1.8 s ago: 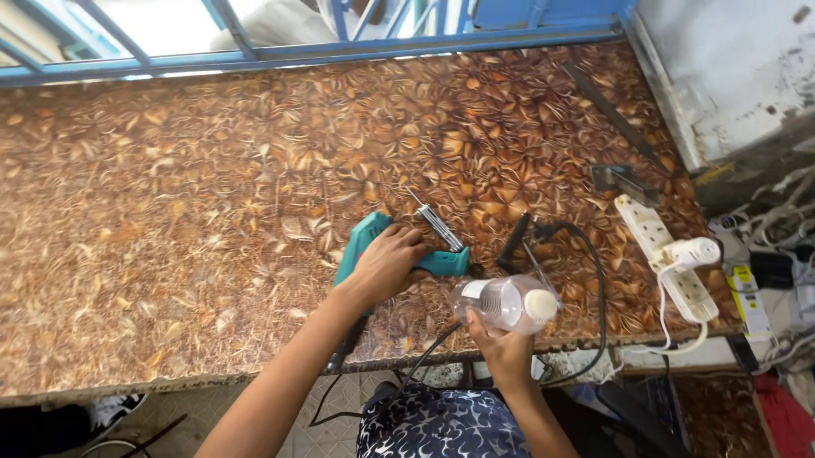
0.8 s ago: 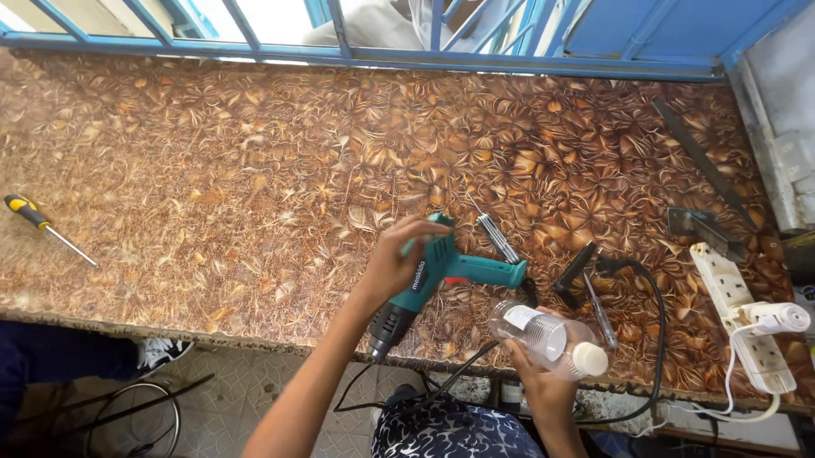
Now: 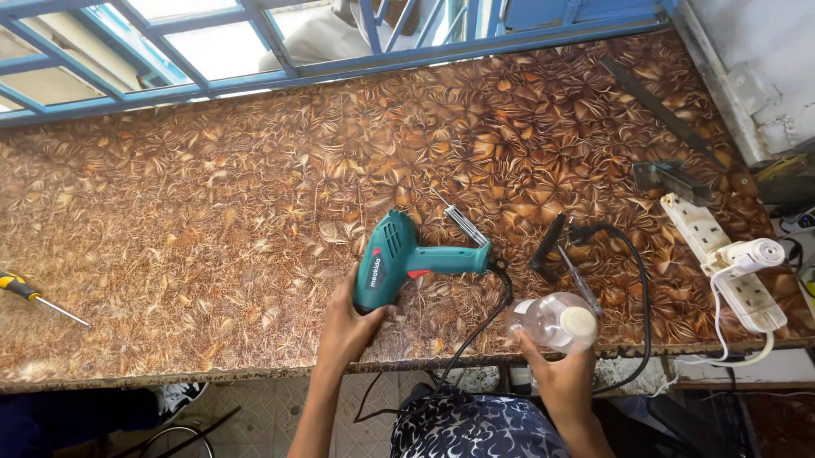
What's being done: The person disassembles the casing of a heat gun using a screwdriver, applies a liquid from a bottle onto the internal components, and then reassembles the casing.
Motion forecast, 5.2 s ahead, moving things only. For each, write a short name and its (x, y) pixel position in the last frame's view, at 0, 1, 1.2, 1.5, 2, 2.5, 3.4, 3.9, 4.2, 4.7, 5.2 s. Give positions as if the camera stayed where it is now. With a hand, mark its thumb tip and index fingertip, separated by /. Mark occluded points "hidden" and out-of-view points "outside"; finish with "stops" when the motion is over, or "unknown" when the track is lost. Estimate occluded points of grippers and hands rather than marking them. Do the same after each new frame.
teal heat gun: (390, 258) (383, 249) (384, 248) (365, 247) (324, 251) (303, 255) (309, 243) (361, 227) stops
clear plastic bottle with white cap: (551, 322) (498, 323) (497, 322) (508, 327) (512, 333) (505, 334) (484, 341) (499, 336) (508, 332) (500, 334) (501, 337)
left hand: (395, 309)/(355, 261) (387, 299)/(344, 250) (387, 298)/(349, 249) (364, 289)/(336, 243) (314, 282)/(327, 276) (281, 287)/(317, 264) (321, 263)/(313, 259) (363, 259)/(343, 231) (308, 290)/(311, 273) (269, 298)/(259, 282) (282, 283)/(280, 272)
right hand: (519, 339)/(558, 311) (468, 343)/(502, 297) (466, 339)/(493, 298) (470, 347)/(499, 301) (472, 352)/(500, 304) (466, 351)/(491, 309) (449, 358)/(466, 320) (467, 360)/(500, 312) (474, 354)/(510, 305) (466, 361)/(504, 310) (468, 364)/(506, 312)

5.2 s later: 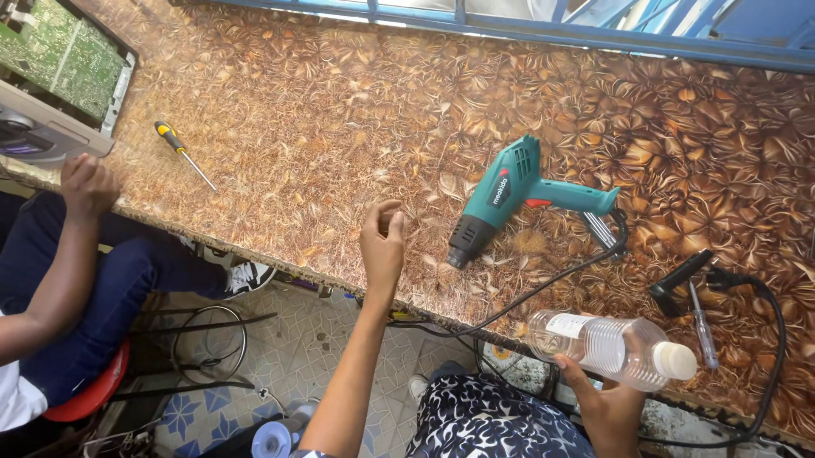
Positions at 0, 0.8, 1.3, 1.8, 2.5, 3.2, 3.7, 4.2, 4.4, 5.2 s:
teal heat gun: (506, 192) (494, 175) (421, 174) (488, 185) (488, 185) (488, 185) (488, 185) (499, 167) (494, 167) (495, 202)
clear plastic bottle with white cap: (609, 347) (629, 357) (589, 353) (594, 344) (565, 350) (504, 390) (634, 374) (668, 323) (673, 315) (661, 308)
left hand: (403, 217)/(404, 206) (494, 215)/(483, 195) (432, 203)/(439, 194) (326, 322)/(335, 314) (338, 365)/(349, 357) (308, 443)/(322, 435) (339, 341)/(345, 334) (488, 199)/(475, 174) (509, 199)/(469, 150) (512, 212)/(484, 170)
right hand: (563, 360)/(621, 326) (582, 366)/(644, 334) (546, 364)/(576, 328) (549, 357)/(589, 322) (534, 361)/(577, 326) (476, 392)/(507, 358) (577, 375)/(653, 348) (625, 334)/(675, 303) (635, 330)/(679, 303) (624, 354)/(616, 332)

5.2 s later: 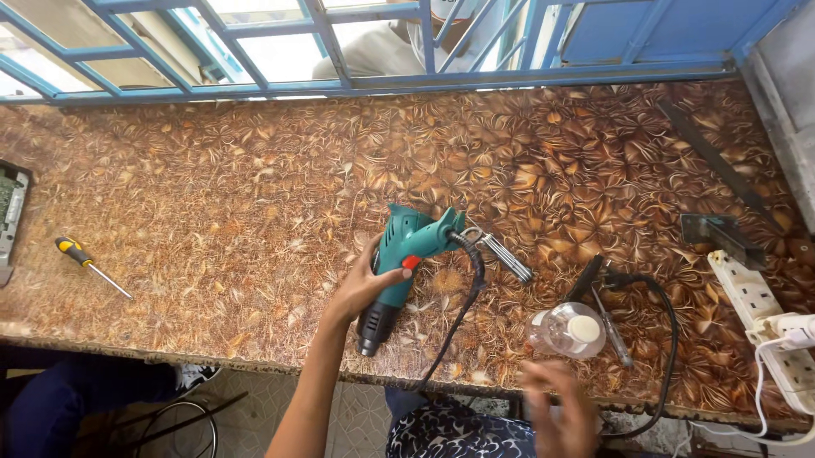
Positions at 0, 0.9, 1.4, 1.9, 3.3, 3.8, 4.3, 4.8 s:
teal heat gun: (402, 257) (413, 270) (413, 269) (411, 270) (412, 269) (424, 259) stops
left hand: (406, 274)/(383, 230) (441, 283)/(449, 245) (433, 282)/(444, 245) (434, 281)/(444, 246) (432, 277)/(442, 243) (445, 283)/(442, 253) (438, 279)/(445, 259) (436, 284)/(441, 264)
right hand: (531, 392)/(523, 368) (446, 275)/(458, 249) (443, 272)/(453, 250) (441, 273)/(450, 252) (440, 271)/(453, 252) (438, 270)/(450, 251) (462, 286)/(483, 260) (469, 280)/(475, 246)

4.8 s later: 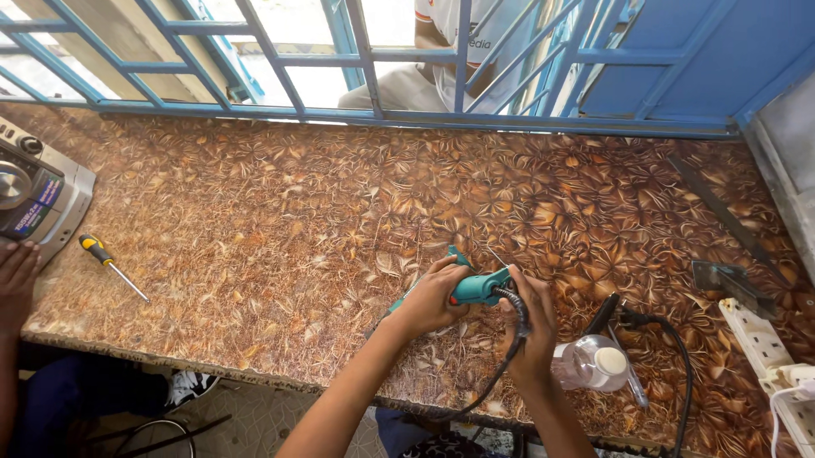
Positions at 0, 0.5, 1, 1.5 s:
teal heat gun: (455, 288) (461, 288) (442, 293) (442, 301)
clear plastic bottle with white cap: (588, 365) (588, 365) (588, 365) (660, 348)
left hand: (465, 307)/(472, 287) (472, 308)/(487, 278) (480, 334)/(504, 319) (492, 348)/(516, 344)
right hand: (507, 302)/(513, 270) (501, 300)/(499, 267) (625, 406)/(729, 374) (654, 377)/(679, 329)

